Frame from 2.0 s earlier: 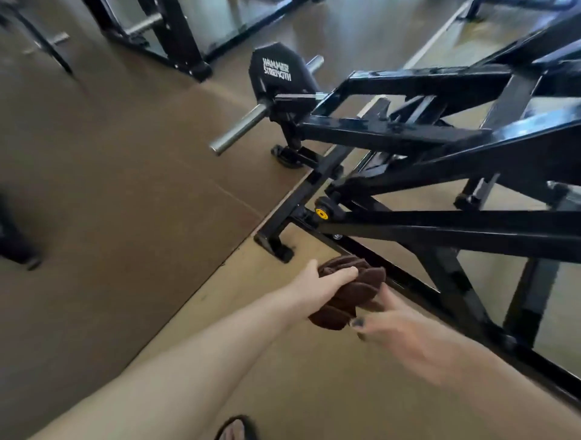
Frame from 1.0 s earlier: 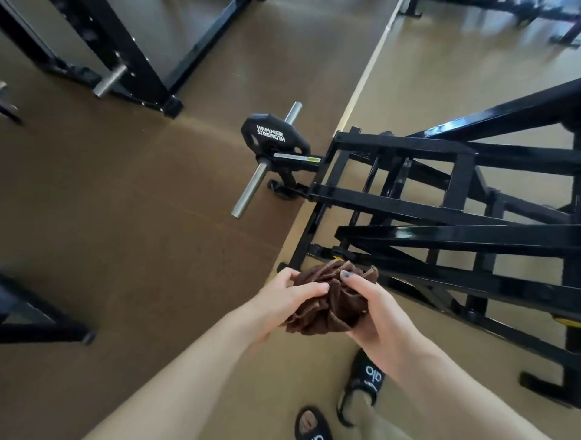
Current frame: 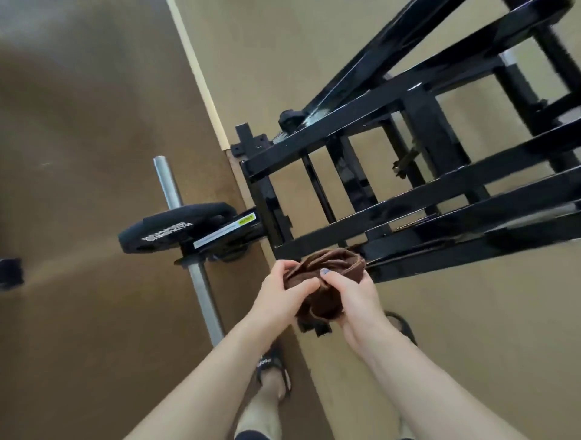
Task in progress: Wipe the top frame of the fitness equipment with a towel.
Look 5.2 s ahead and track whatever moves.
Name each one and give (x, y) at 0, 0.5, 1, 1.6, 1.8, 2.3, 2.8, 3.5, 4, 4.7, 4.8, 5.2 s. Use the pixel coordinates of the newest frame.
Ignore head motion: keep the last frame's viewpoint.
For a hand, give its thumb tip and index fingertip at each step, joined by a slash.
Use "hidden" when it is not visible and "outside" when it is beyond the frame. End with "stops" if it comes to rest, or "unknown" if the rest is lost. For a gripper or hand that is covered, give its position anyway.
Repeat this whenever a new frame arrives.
brown towel: (324, 283) (297, 273) (305, 238) (336, 219) (393, 189) (297, 230) (405, 188) (396, 188) (308, 220) (369, 201) (392, 191) (319, 225)
left hand: (316, 275)/(304, 263) (282, 302)/(290, 259) (265, 252)/(287, 225) (292, 220)/(284, 224) (292, 218)/(285, 220) (287, 215)/(277, 217) (285, 215)/(278, 216) (285, 212)/(278, 215) (285, 209)/(276, 212) (294, 204)/(276, 209) (293, 201)/(274, 206) (291, 198)/(274, 207)
right hand: (321, 272)/(338, 260) (275, 278)/(320, 248) (291, 251)/(303, 237) (334, 218)/(356, 214) (390, 187)/(413, 183) (287, 237)/(306, 225) (401, 192)/(418, 186) (401, 186)/(410, 179) (307, 225)/(314, 214) (376, 200)/(381, 194) (400, 186)/(407, 181) (322, 225)/(327, 218)

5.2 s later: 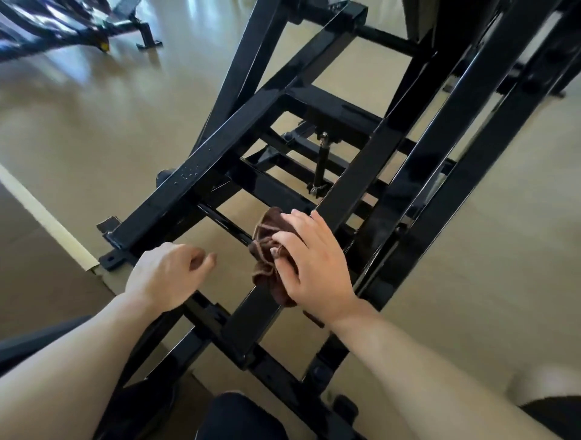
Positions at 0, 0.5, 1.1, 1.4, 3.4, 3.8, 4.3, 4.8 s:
brown towel: (274, 254) (340, 169) (391, 95) (389, 88) (403, 80) (369, 108) (295, 83) (319, 100)
left hand: (214, 248)/(192, 275) (228, 247)/(211, 270) (326, 219)/(314, 228) (325, 216)/(313, 225) (325, 216)/(311, 226) (328, 216)/(313, 225) stops
right hand: (279, 250)/(279, 240) (345, 168)/(353, 158) (409, 82)/(421, 77) (396, 89)/(402, 65) (398, 82)/(417, 76) (365, 112)/(379, 107) (288, 103)/(306, 66) (311, 116)/(335, 83)

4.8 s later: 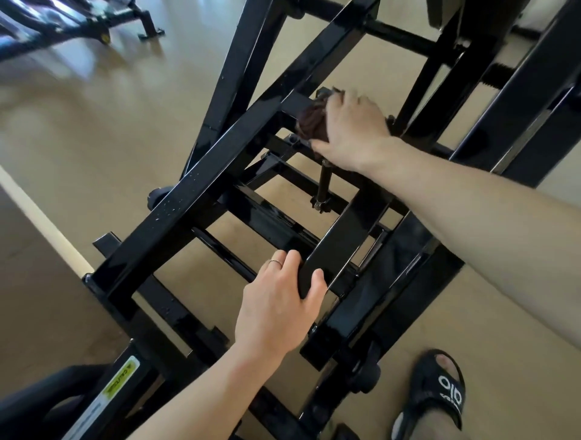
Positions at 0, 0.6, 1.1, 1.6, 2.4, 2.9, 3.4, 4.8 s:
brown towel: (318, 120) (347, 140) (319, 134) (257, 210) (261, 220) (288, 237) (242, 204) (254, 209)
left hand: (321, 271)/(308, 269) (321, 269)/(308, 270) (320, 268)/(305, 266) (212, 308)/(203, 298) (188, 322)/(185, 340) (184, 322)/(185, 338) stops
right hand: (308, 139)/(336, 98) (342, 157)/(371, 112) (330, 160)/(330, 124) (257, 226)/(272, 194) (255, 235)/(271, 203) (286, 258)/(303, 226) (235, 222)/(251, 188) (245, 227)/(259, 202)

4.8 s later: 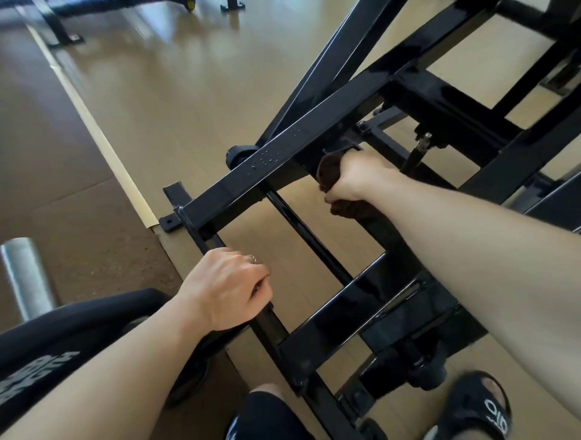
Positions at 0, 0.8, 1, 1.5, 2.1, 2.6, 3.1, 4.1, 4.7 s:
brown towel: (338, 180) (283, 215) (304, 233) (288, 218) (328, 274) (323, 253) (211, 148) (196, 206) (212, 191)
right hand: (325, 195)/(344, 174) (266, 214)/(280, 207) (294, 240)/(302, 226) (275, 215)/(286, 207) (336, 282)/(342, 277) (311, 262)/(321, 249) (211, 184)/(227, 142) (193, 224)/(191, 200) (212, 205)/(213, 184)

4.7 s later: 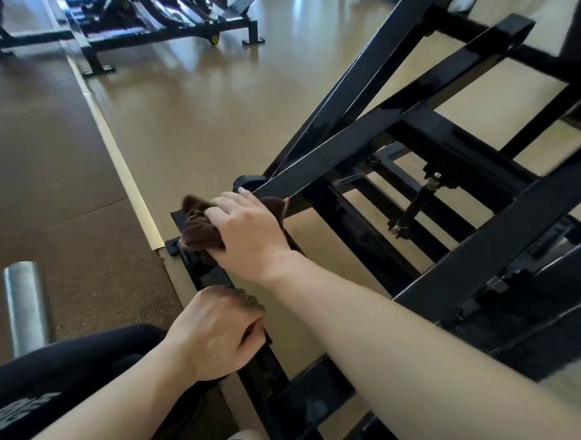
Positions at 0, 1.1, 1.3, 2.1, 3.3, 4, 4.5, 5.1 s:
brown towel: (213, 225) (384, 117) (402, 113) (425, 86) (473, 47) (414, 77) (390, 108) (368, 117)
left hand: (262, 315)/(249, 333) (319, 195)/(282, 154) (344, 172)/(315, 156) (339, 168)/(312, 161) (336, 171)/(310, 163) (340, 167)/(312, 161) (339, 168)/(313, 161) (341, 165)/(314, 156)
right hand: (212, 240)/(215, 218) (386, 121)/(393, 110) (406, 89)/(417, 86) (431, 66)/(431, 65) (473, 28)/(484, 30) (415, 85)/(424, 79) (391, 96)/(395, 100) (367, 125)/(375, 117)

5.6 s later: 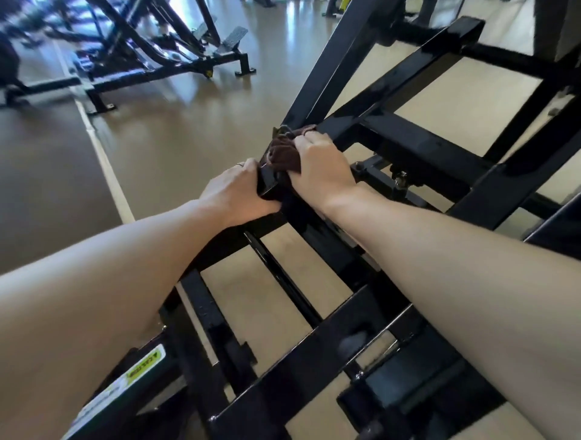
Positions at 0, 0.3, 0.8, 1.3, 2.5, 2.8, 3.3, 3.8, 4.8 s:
brown towel: (285, 154) (217, 223) (56, 265) hidden hidden hidden hidden outside (41, 69)
left hand: (281, 202)/(258, 181) (211, 239)/(200, 216) unknown
right hand: (288, 161)/(295, 149) (222, 244)/(220, 231) outside/(23, 217) unknown

